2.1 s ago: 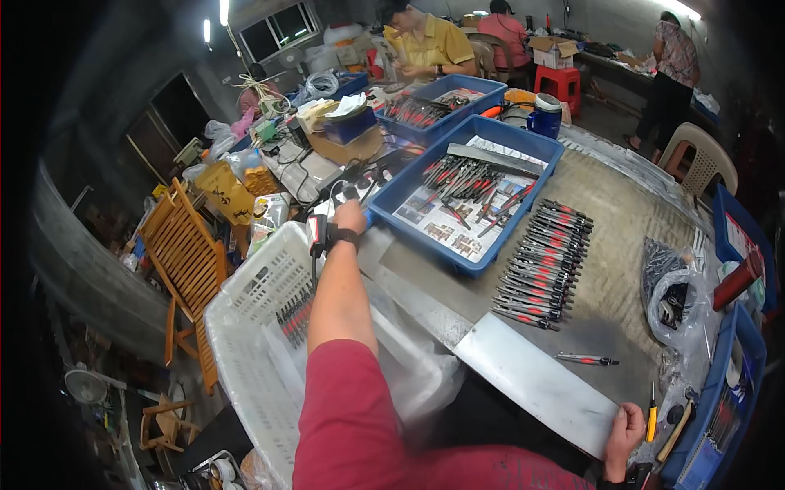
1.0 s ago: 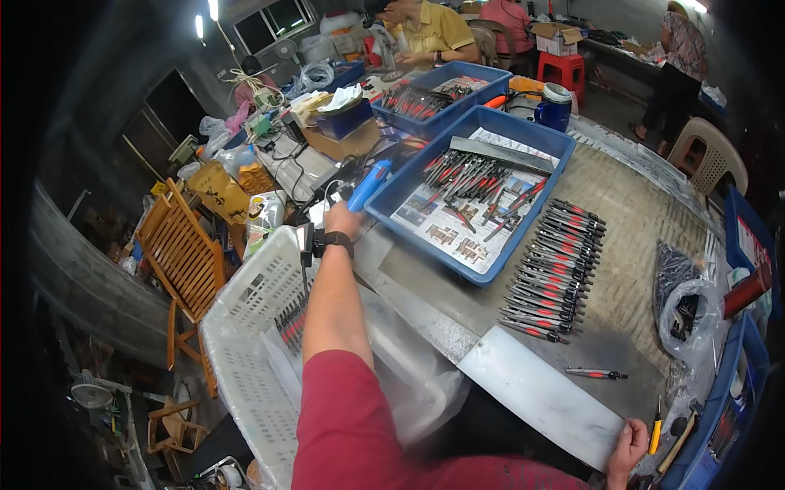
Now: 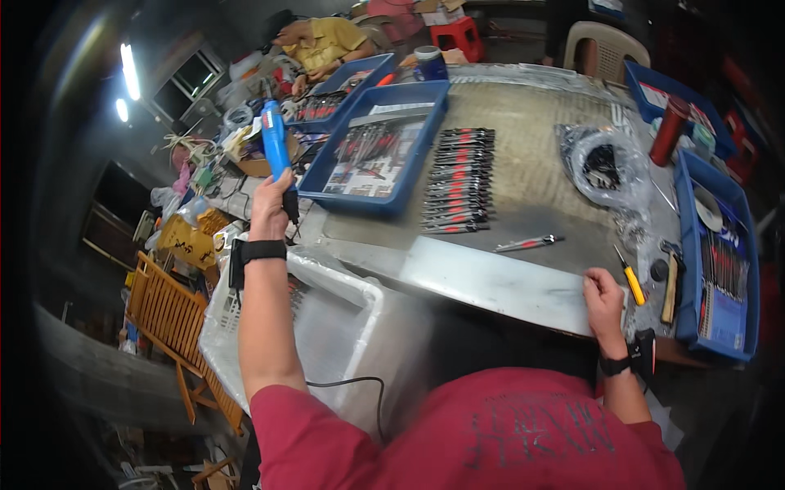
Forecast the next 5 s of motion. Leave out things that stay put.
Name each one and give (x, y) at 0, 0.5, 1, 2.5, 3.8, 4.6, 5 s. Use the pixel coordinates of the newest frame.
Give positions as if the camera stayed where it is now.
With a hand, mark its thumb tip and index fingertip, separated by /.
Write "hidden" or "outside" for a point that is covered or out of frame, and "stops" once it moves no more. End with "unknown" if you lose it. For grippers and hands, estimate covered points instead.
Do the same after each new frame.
blue electric screwdriver: (277, 153) (307, 181) (339, 197) (637, 282) (691, 353) (706, 303) (691, 305)
left hand: (290, 167)/(290, 169) (318, 207)/(319, 210) (364, 216)/(367, 220) (601, 328)/(607, 286) (639, 371)/(658, 330) (528, 248)/(527, 234) (534, 247)/(531, 239)
right hand: (587, 282)/(586, 278) (588, 278)/(586, 274) (591, 279)/(589, 274) (633, 306)/(626, 297) (696, 373)/(709, 322) (736, 297)/(730, 280) (714, 300)/(712, 279)

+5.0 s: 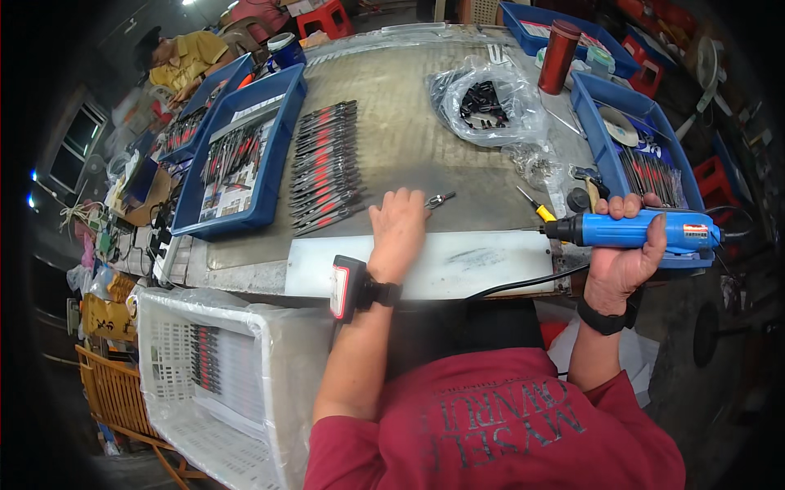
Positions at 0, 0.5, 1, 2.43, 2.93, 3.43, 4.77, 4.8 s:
blue electric screwdriver: (632, 230) (622, 236) (602, 239) (514, 227) (503, 227) (496, 221) (484, 210) (485, 209)
grey and red drawing compass: (424, 207) (427, 218) (430, 290) (435, 294) stops
left hand: (424, 213)/(419, 206) (427, 227)/(423, 212) (436, 298)/(438, 311) (442, 298)/(450, 314) stops
right hand: (660, 220)/(650, 196) (656, 228)/(639, 201) (639, 228)/(620, 199) (491, 245)/(485, 198) (470, 249)/(470, 199) (424, 252)/(435, 211) (425, 249)/(428, 201) (425, 248)/(428, 201)

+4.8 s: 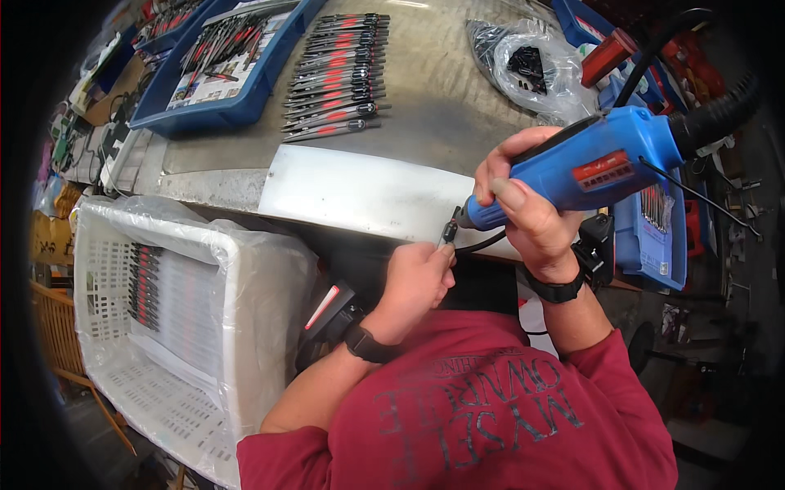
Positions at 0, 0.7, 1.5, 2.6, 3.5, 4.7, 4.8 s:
blue electric screwdriver: (578, 169) (568, 166) (594, 174) (637, 236) (625, 232) (619, 227) (618, 227)
grey and red drawing compass: (445, 243) (445, 242) (443, 241) (461, 104) stops
left hand: (449, 247)/(451, 267) (450, 247)/(452, 268) (447, 246)/(448, 267) (461, 107)/(459, 105) (341, 124)/(338, 113) stops
right hand: (495, 188)/(509, 137) (476, 186)/(495, 139) (525, 177)/(547, 124) (619, 238)/(625, 204) (623, 235)/(621, 197) (614, 230)/(614, 191) (614, 229)/(614, 190)

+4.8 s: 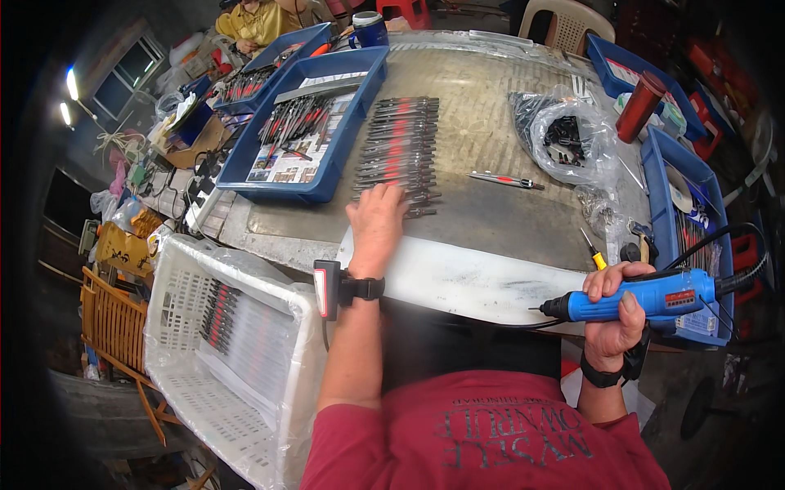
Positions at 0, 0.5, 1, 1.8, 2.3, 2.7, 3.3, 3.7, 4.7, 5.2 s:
blue electric screwdriver: (633, 299) (631, 296) (630, 295) (633, 296) (624, 293) (612, 290) (586, 282) (581, 279) (562, 256) (573, 260)
grey and red drawing compass: (402, 216) (403, 216) (403, 217) (459, 269) (479, 314) stops
left hand: (404, 206)/(401, 196) (404, 207)/(401, 195) (404, 209)/(403, 195) (459, 282)/(457, 266) (479, 324)/(484, 335) (482, 320)/(486, 335) stops
right hand: (627, 302)/(632, 262) (625, 301)/(630, 259) (624, 300)/(629, 260) (624, 300)/(629, 258) (610, 296)/(620, 250) (582, 300)/(594, 252) (539, 294)/(560, 243) (536, 290)/(553, 240) (487, 282)/(508, 242) (503, 282)/(520, 234)

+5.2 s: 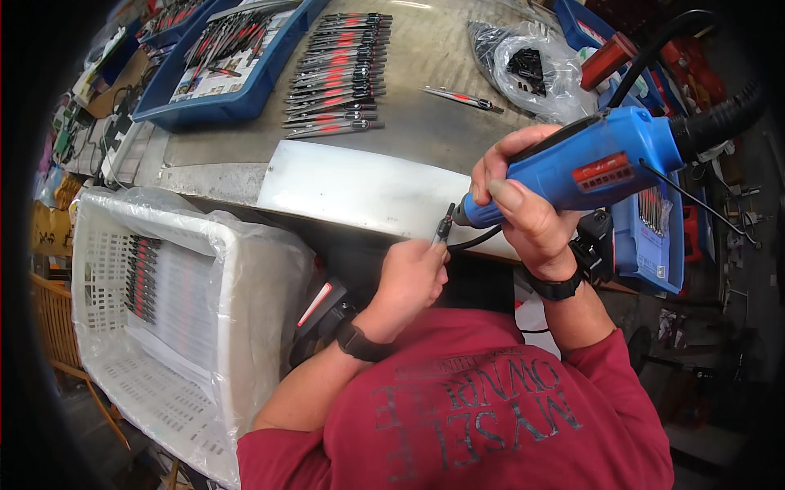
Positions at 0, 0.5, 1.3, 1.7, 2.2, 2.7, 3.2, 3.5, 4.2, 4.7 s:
blue electric screwdriver: (574, 168) (565, 163) (510, 134) (624, 203) (630, 226) (624, 224) (617, 222) (615, 219) (612, 215) (607, 212)
grey and red drawing compass: (439, 239) (439, 240) (439, 238) (432, 171) (459, 109) (464, 110) (458, 106) stops
grey and red drawing compass: (334, 129) (334, 129) (334, 129) (334, 129) (334, 129) (334, 129) (346, 128) (343, 131) (407, 151) (436, 235)
left hand: (443, 245)/(446, 262) (443, 245)/(447, 263) (443, 244)/(445, 261) (433, 183)/(434, 198) (459, 118)/(455, 111) (457, 113)/(458, 109) (346, 126)/(343, 117) (336, 137)/(331, 125) (396, 163)/(393, 143) (434, 249)/(434, 261)
right hand: (491, 188)/(510, 135) (481, 186)/(499, 136) (440, 177)/(455, 129) (587, 191)/(599, 153) (605, 226)/(611, 191) (604, 225)/(611, 191) (606, 224)/(609, 185) (606, 223)/(607, 182) (595, 217)/(603, 174) (590, 210)/(600, 170)

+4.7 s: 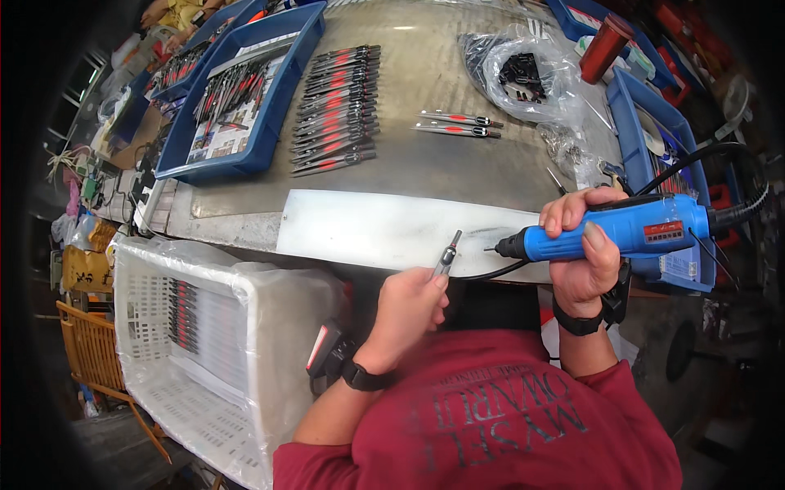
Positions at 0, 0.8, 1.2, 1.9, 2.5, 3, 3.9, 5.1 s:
blue electric screwdriver: (607, 232) (590, 228) (571, 224) (556, 218) (530, 190) (543, 195) (537, 198) (571, 196)
right hand: (587, 232)/(597, 184) (556, 241)/(564, 184) (524, 242)/(539, 178) (489, 243)/(502, 182) (441, 230)/(463, 182) (457, 231)/(475, 172) (458, 232)/(473, 170) (500, 210)/(521, 156)

